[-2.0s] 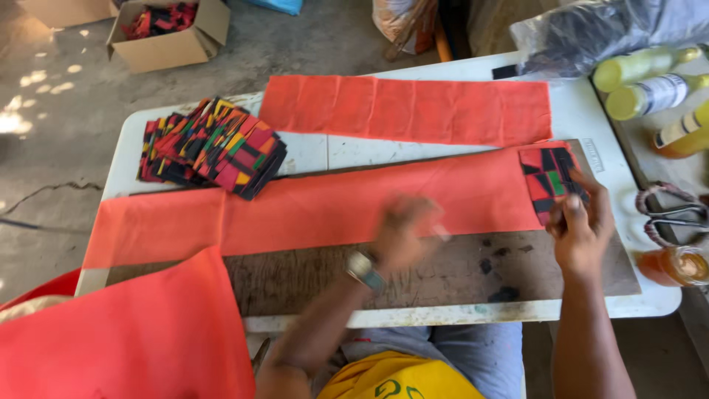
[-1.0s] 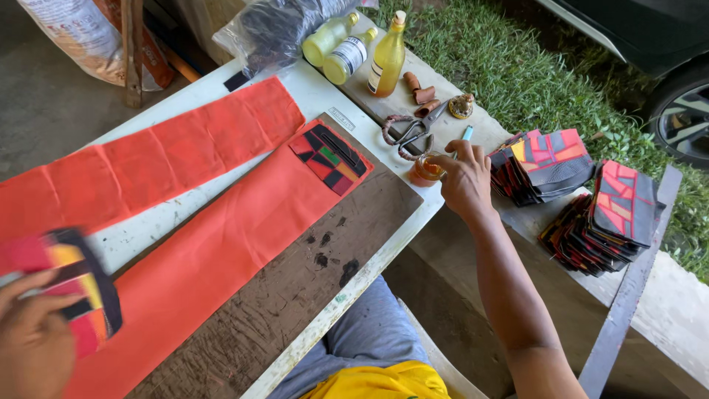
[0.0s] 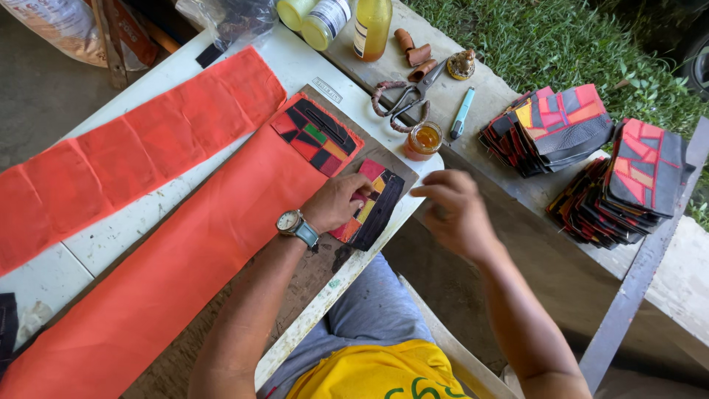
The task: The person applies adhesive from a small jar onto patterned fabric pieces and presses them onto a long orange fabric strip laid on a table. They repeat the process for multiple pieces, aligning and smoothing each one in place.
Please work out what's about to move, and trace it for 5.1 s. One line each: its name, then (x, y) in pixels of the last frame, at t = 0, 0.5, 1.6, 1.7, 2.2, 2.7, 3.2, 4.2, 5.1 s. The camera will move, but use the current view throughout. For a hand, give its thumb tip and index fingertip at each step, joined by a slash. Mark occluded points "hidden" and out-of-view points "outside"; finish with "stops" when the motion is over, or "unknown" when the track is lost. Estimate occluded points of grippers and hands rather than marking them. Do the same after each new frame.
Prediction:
left hand: (363, 202)/(368, 190) (363, 205)/(372, 189) (383, 231)/(391, 200) (383, 232)/(394, 203) (382, 232)/(393, 220) (383, 224)/(376, 203) (370, 215)/(372, 188) (366, 208)/(367, 186) (365, 211)/(372, 182)
right hand: (432, 203)/(419, 184) (419, 210)/(432, 178) (416, 210)/(423, 180) (430, 212)/(432, 184) (419, 217)/(403, 204) (447, 206)/(438, 175) (410, 230)/(409, 175) (456, 166)/(438, 142) (408, 258)/(389, 215)

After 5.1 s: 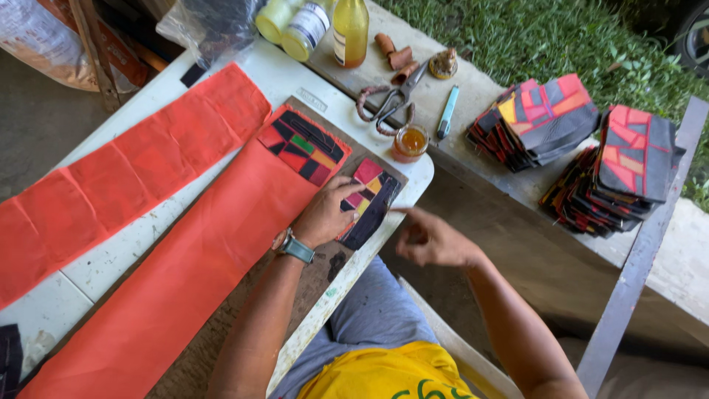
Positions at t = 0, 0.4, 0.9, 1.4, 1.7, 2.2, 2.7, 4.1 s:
multicolored patchwork fabric piece with black slot: (364, 203) (366, 199) (367, 198) (365, 202) (368, 203) (367, 204) (367, 204) (341, 201)
left hand: (358, 213)/(363, 184) (357, 211)/(363, 183) (358, 211)/(363, 181) (358, 215)/(363, 185) (358, 216)/(364, 187) (360, 217)/(365, 188) (358, 216)/(363, 189) (316, 225)/(305, 224)
right hand: (404, 259)/(383, 216) (388, 286)/(371, 237) (388, 250)/(377, 200) (395, 249)/(386, 204) (433, 184)/(425, 161) (447, 163)/(425, 136) (442, 227)/(430, 183) (449, 164)/(424, 127)

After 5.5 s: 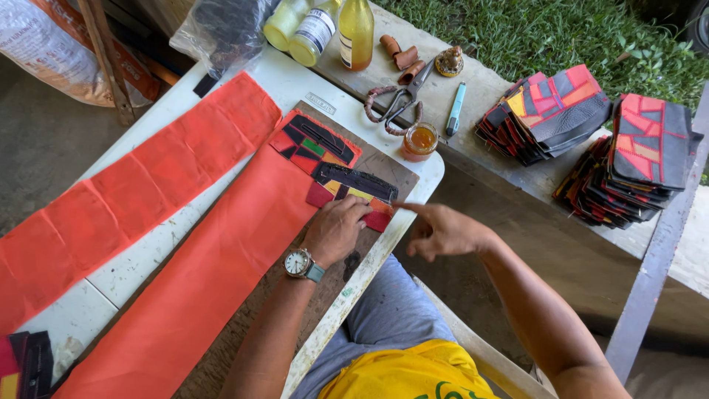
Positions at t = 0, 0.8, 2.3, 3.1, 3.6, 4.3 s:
multicolored patchwork fabric piece with black slot: (352, 195) (358, 203) (380, 198) stops
left hand: (365, 222)/(369, 209) (389, 219)/(377, 214) (371, 222)/(377, 197) (374, 216)/(381, 201) (378, 213)/(362, 183) (383, 209)/(362, 173)
right hand: (412, 252)/(389, 201) (440, 175)/(430, 155) (422, 239)/(407, 180) (399, 272)/(385, 252) (441, 151)/(422, 135) (453, 199)/(437, 166)

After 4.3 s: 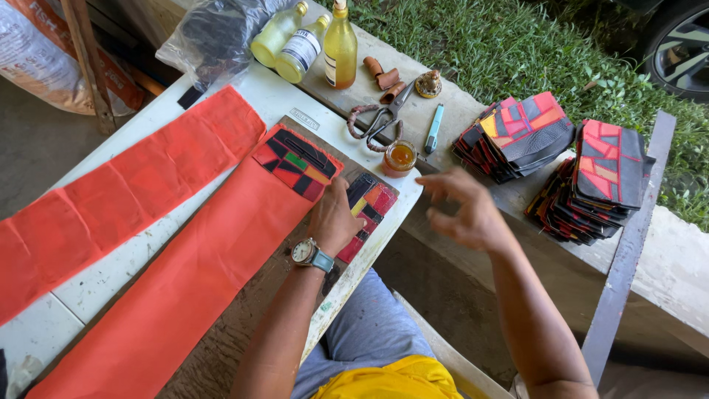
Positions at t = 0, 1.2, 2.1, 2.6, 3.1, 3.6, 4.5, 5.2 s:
multicolored patchwork fabric piece with black slot: (360, 215) (360, 215) (358, 214) (358, 218) (345, 209) (347, 211) (344, 205) (344, 202)
left hand: (364, 222)/(344, 185) (361, 217)/(344, 185) (356, 216)/(342, 183) (350, 209)/(343, 192) (337, 209)/(325, 200) (344, 211)/(325, 196) (339, 206)/(322, 197) (338, 206)/(320, 194)
right hand: (431, 213)/(415, 181) (418, 173)/(412, 156) (389, 270)/(372, 222) (394, 239)/(384, 216) (422, 175)/(404, 158) (430, 189)/(410, 163) (391, 265)/(372, 218) (394, 250)/(380, 212)

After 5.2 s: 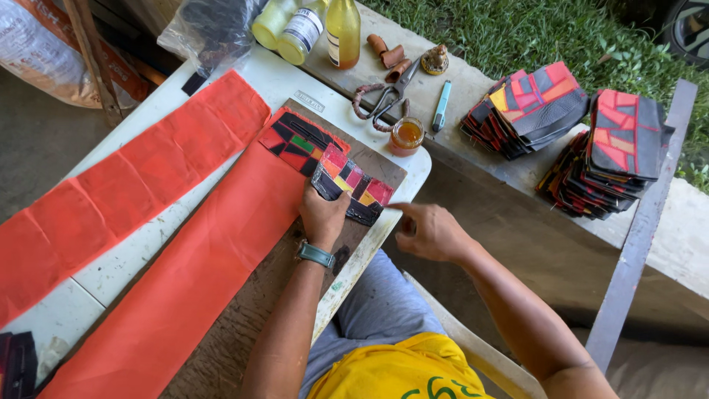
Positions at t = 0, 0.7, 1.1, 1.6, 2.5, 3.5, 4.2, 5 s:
multicolored patchwork fabric piece with black slot: (352, 186) (344, 213) (259, 249) (248, 194) (258, 192) (259, 195) (252, 192) (253, 184)
left hand: (347, 190)/(328, 179) (323, 217)/(322, 208) (234, 255)/(205, 228) (220, 188)/(200, 177) (234, 192)/(214, 186) (261, 207)/(218, 189) (265, 204)/(218, 166) (267, 178)/(287, 186)
right hand: (404, 233)/(389, 195) (375, 231)/(376, 193) (302, 258)/(322, 197) (317, 190)/(325, 139) (304, 205)/(317, 141) (308, 208)/(320, 142) (284, 193)/(274, 148) (318, 149)/(333, 124)

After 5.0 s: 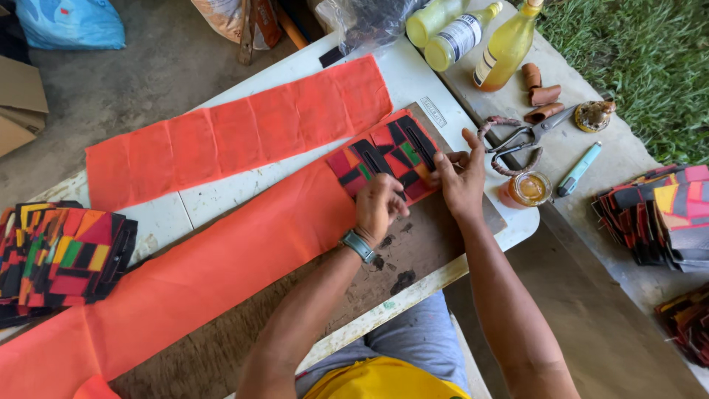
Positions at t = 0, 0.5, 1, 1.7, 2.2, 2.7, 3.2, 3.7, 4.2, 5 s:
left hand: (381, 168)/(396, 181) (362, 140)/(377, 158) (338, 104)/(352, 121) (387, 90)/(398, 108) (417, 126)/(425, 144) (418, 148)/(431, 165) (384, 170)/(398, 187) (373, 150)/(383, 169) (352, 103)/(362, 117) (407, 180)/(405, 173)
right hand: (440, 155)/(464, 133) (444, 160)/(461, 140) (448, 158)/(463, 140) (445, 156)/(458, 137) (474, 150)/(475, 132) (477, 146)/(485, 128) (472, 148)/(480, 132) (476, 150)/(483, 134) stops

